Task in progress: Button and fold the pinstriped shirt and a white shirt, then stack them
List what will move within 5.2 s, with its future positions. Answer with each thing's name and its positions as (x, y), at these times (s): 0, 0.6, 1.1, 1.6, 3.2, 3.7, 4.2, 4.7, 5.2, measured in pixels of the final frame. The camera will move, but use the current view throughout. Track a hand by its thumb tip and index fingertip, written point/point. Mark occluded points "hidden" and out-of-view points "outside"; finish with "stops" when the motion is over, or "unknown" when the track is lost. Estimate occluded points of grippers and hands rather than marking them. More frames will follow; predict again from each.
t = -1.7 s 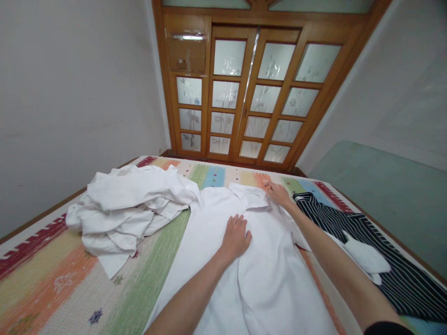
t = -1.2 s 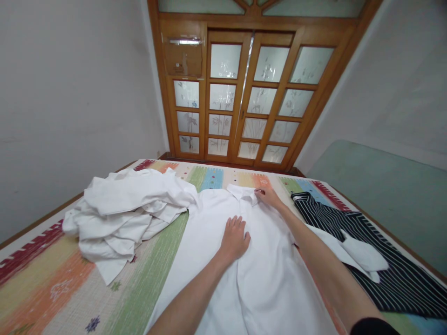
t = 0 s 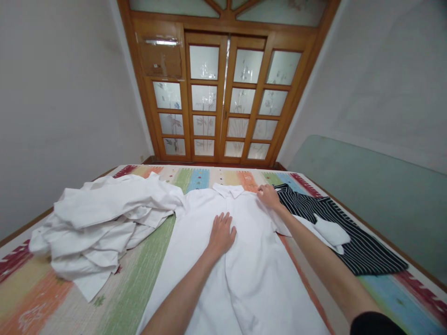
right hand: (259, 194)/(257, 192) (274, 199)/(274, 200) (295, 201)/(290, 202) (318, 221)/(310, 221) unknown

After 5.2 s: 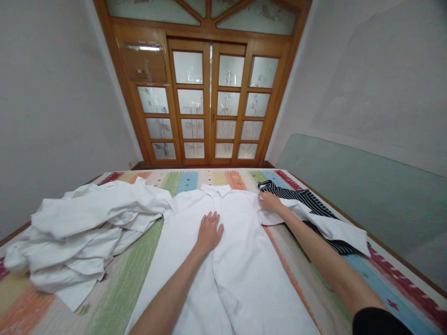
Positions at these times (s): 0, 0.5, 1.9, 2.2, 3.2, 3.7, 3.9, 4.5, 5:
white long-sleeved collared shirt: (214, 249) (215, 249) (218, 260) stops
left hand: (221, 225)/(220, 216) (221, 225)/(220, 216) (221, 225)/(220, 216) (221, 225)/(220, 215) (221, 225)/(219, 216) (221, 225)/(220, 215) (221, 225)/(219, 216) (222, 225)/(219, 216) (231, 231)/(219, 214)
right hand: (261, 200)/(258, 198) (259, 198)/(259, 194) (251, 289)/(256, 254) (270, 297)/(279, 267) (261, 225)/(262, 228) (268, 221)/(270, 227) (262, 220)/(265, 225) (264, 218)/(268, 214) (251, 245)/(250, 230)

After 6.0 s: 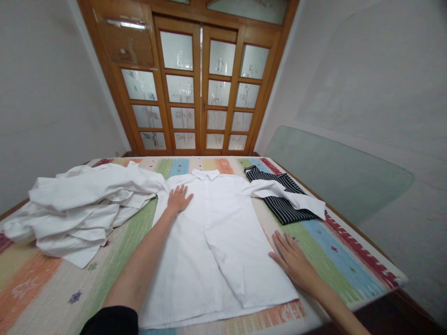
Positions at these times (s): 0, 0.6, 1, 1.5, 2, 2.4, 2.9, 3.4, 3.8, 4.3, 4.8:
left hand: (192, 195)/(186, 187) (180, 228)/(180, 215) (162, 254)/(165, 236) (145, 252)/(140, 260) (143, 250)/(139, 257) (153, 232)/(151, 236) (150, 233)/(148, 234) (143, 251)/(140, 248) (145, 251)/(139, 252) (146, 250)/(140, 254) (206, 267)/(210, 238)
right hand: (271, 255)/(270, 236) (237, 259)/(232, 258) (215, 316)/(209, 308) (262, 246)/(257, 235) (268, 251)/(267, 241) (268, 244)/(266, 243) (269, 244)/(270, 245) (275, 257)/(279, 253) (275, 258)/(280, 257) (275, 256)/(279, 257) (230, 255)/(225, 231)

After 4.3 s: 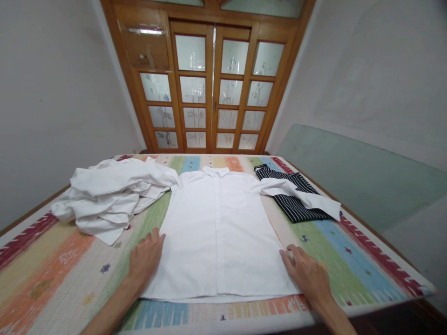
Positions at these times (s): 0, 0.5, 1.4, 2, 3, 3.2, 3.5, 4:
white long-sleeved collared shirt: (217, 220) (217, 220) (217, 221) (216, 216) (215, 214) (215, 212) stops
left hand: (161, 235)/(156, 239) (214, 254)/(219, 229) (215, 197)/(213, 188) (213, 181)/(213, 176) (213, 179)/(214, 174) (213, 180)/(214, 174) (212, 178)/(213, 173) (211, 176)/(216, 174)
right hand: (282, 250)/(287, 253) (238, 246)/(233, 224) unknown

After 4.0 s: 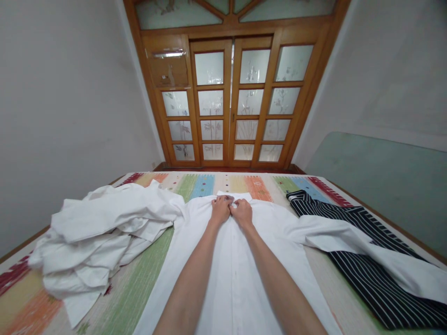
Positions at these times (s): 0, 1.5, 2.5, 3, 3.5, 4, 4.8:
left hand: (227, 205)/(233, 202) (231, 201)/(233, 201) (231, 201)/(233, 200) (232, 201)/(231, 204) (233, 200)/(229, 203) (235, 201)/(227, 199) (228, 203)/(230, 203)
right hand: (231, 205)/(233, 204) (239, 200)/(233, 202) (235, 201)/(232, 201) stops

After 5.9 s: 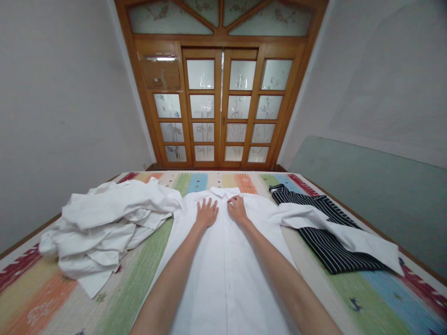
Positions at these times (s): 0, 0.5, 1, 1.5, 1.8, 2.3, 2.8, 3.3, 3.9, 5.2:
left hand: (217, 209)/(217, 201) (216, 209)/(220, 205) (222, 209)/(226, 206) stops

